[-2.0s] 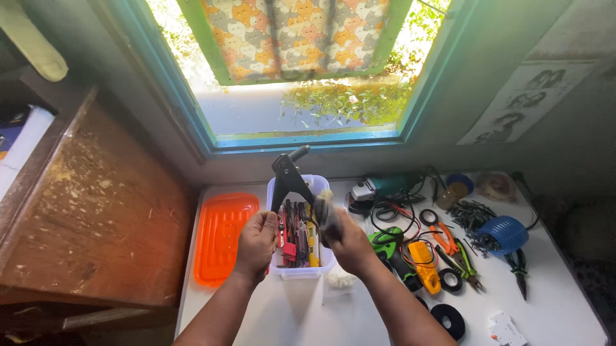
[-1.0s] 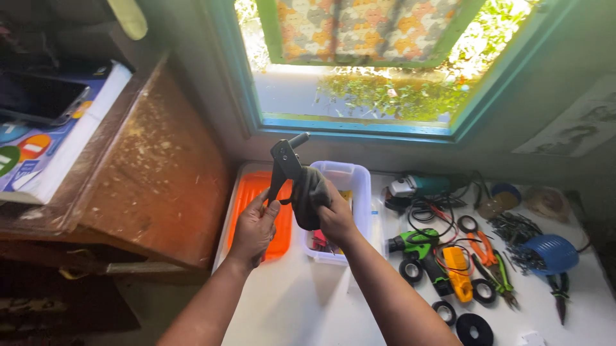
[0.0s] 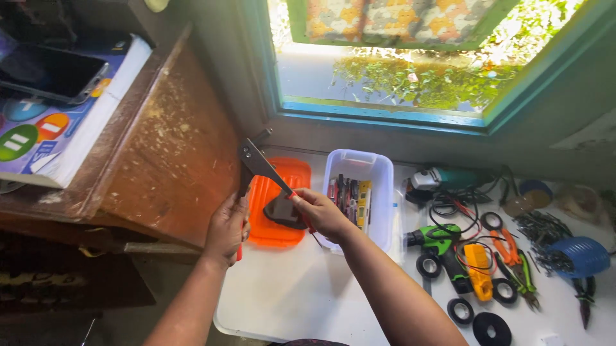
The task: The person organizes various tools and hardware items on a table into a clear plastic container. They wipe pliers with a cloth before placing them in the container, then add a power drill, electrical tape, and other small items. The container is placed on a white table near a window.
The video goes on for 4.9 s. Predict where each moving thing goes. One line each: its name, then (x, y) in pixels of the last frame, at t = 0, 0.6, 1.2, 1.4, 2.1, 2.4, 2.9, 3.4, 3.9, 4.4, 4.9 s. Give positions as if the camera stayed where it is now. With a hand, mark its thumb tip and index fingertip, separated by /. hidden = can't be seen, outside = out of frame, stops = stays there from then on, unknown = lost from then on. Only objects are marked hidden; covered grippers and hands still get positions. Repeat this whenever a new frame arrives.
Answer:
hand riveter with red handles: (260, 178) (326, 180) (337, 196) (336, 193) (327, 180) (319, 184) (321, 187) (329, 187) (353, 184) (355, 194) (351, 201)
left hand: (245, 199)/(248, 187) (322, 198)/(329, 185) (346, 221)/(353, 192) (349, 211)/(349, 183) (357, 195)/(343, 179) (329, 173)/(323, 179) (336, 180)/(327, 185) (360, 186)/(339, 184) (368, 190)/(360, 180) (355, 205)/(351, 195) (348, 211)/(345, 207)
right hand: (292, 198)/(284, 194) (365, 202)/(354, 192) (374, 213)/(349, 212) (369, 220)/(351, 204) (357, 238)/(347, 211) (377, 254)/(359, 210) (364, 231)/(353, 212) (362, 228)/(354, 212) (366, 226)/(368, 191) (355, 233)/(365, 199) (354, 230)/(361, 220)

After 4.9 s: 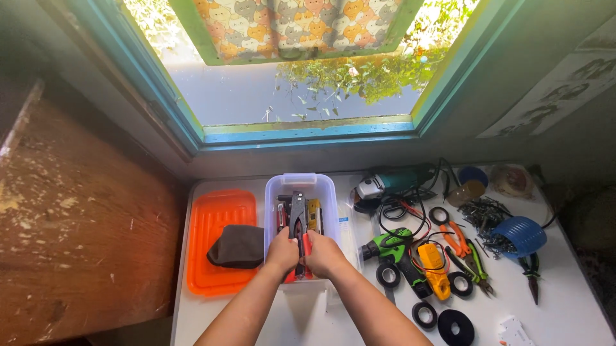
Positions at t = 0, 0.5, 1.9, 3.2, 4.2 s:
left hand: (295, 239)/(293, 233) (302, 236)/(288, 232) (335, 255)/(333, 228) (463, 264)/(463, 241) (434, 259)/(437, 240)
right hand: (301, 262)/(307, 249) (302, 255)/(305, 245) (357, 275)/(367, 255) (474, 253)/(483, 243) (451, 239)/(477, 237)

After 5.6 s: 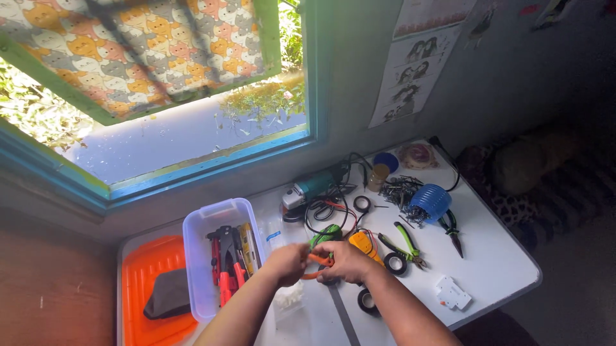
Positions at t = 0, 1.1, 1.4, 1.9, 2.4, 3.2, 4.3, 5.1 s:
orange-handled pliers: (320, 265) (275, 247) (263, 253) (254, 261) (244, 267) (247, 275) (255, 275) (257, 278)
left hand: (307, 261)/(307, 260) (258, 260)/(268, 263) (250, 268)/(259, 266) (237, 267)/(246, 249) (233, 264)/(241, 261) (227, 274)/(241, 263) (237, 273)/(237, 264) (238, 269)/(242, 273)
right hand: (320, 280)/(310, 255) (281, 265)/(274, 266) (264, 267)/(269, 281) (242, 278)/(259, 278) (241, 280)/(248, 262) (252, 274)/(243, 263) (248, 281)/(238, 277) (250, 289)/(239, 283)

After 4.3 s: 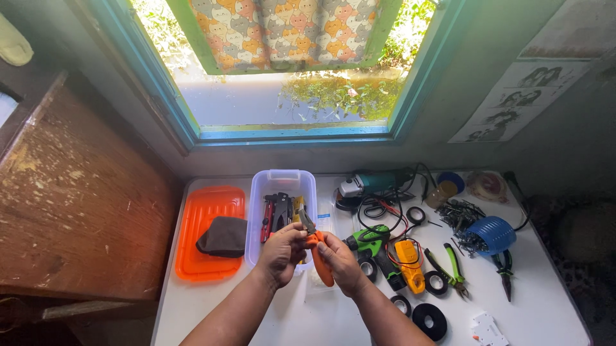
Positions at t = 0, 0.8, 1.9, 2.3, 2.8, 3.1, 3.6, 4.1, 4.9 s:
orange-handled pliers: (315, 243) (316, 246) (310, 237) (308, 236) (298, 224) (289, 220) (294, 222) (292, 226) (253, 228)
left hand: (305, 234)/(307, 227) (310, 231)/(310, 236) (303, 225)/(303, 220) (298, 223)/(299, 218) (295, 214)/(292, 208) (285, 208)/(284, 201) (289, 214)/(284, 209) (273, 217)/(276, 210) (214, 238)/(210, 231)
right hand: (318, 244)/(306, 238) (319, 251)/(304, 244) (305, 262)/(308, 234) (307, 254)/(299, 235) (303, 241)/(301, 216) (286, 237)/(296, 207) (295, 237)/(297, 214) (297, 240)/(291, 220) (253, 232)/(250, 217)

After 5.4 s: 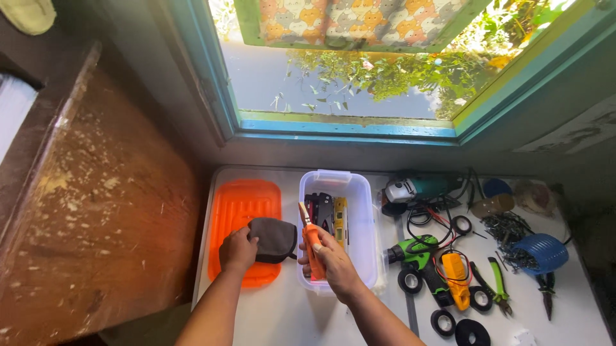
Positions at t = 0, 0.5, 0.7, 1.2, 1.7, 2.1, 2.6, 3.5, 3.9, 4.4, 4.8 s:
dark gray cloth: (271, 239) (296, 222) (296, 230) (295, 263) (308, 261) (320, 263) (360, 259) (356, 262) (337, 249) (331, 249) (343, 245)
orange-handled pliers: (312, 240) (312, 236) (312, 246) (315, 274) (333, 267) (362, 280) (352, 290) (352, 285) (353, 248) (349, 246) (352, 243)
left hand: (255, 238)/(251, 236) (299, 223)/(300, 223) (303, 232)/(301, 227) (297, 257)/(288, 249) (302, 253)/(301, 242) (307, 257)/(305, 246) (343, 270)/(333, 262) (332, 250)/(329, 242) (317, 226)/(321, 229) (318, 233)/(309, 229) (338, 256)/(342, 245)
right hand: (315, 246)/(302, 231) (313, 247)/(312, 222) (311, 258)/(313, 229) (317, 290)/(309, 263) (327, 295)/(327, 293) (382, 311)/(342, 290) (360, 328)/(327, 289) (368, 329)/(326, 297) (362, 289)/(354, 248) (363, 274)/(360, 235) (361, 272)/(359, 235)

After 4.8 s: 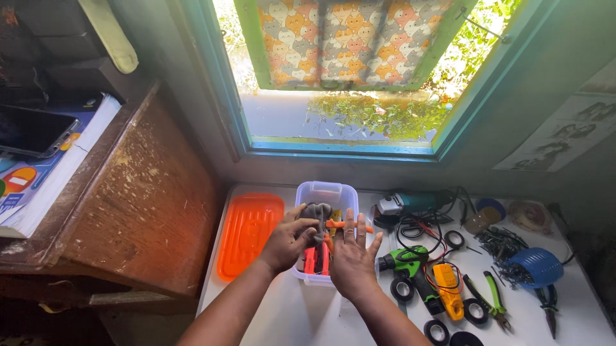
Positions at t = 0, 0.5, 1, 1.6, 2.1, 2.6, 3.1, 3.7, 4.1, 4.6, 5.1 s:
dark gray cloth: (314, 217) (301, 242) (289, 230) (288, 239) (289, 243) (292, 230) (262, 265) (257, 255) stops
orange-handled pliers: (331, 230) (323, 240) (327, 240) (326, 245) (322, 241) (331, 236) (337, 232) (347, 237) (331, 235) (329, 227) (318, 223)
left hand: (313, 231)/(318, 224) (298, 238)/(293, 227) (288, 221)/(291, 209) (292, 220)/(298, 215) (296, 223)/(291, 211) (294, 232)/(300, 228) (267, 240)/(260, 225) (327, 232)/(328, 229) (328, 232)/(326, 232) (331, 245)/(322, 235) (313, 241)/(312, 237)
right hand: (338, 254)/(338, 224) (334, 260)/(329, 231) (346, 270)/(331, 234) (344, 276)/(325, 248) (334, 265)/(330, 235) (347, 263)/(337, 237) (339, 254)/(325, 246) (341, 240)/(357, 225) (339, 241)/(328, 227) (329, 229)/(343, 216) (309, 227)/(316, 221)

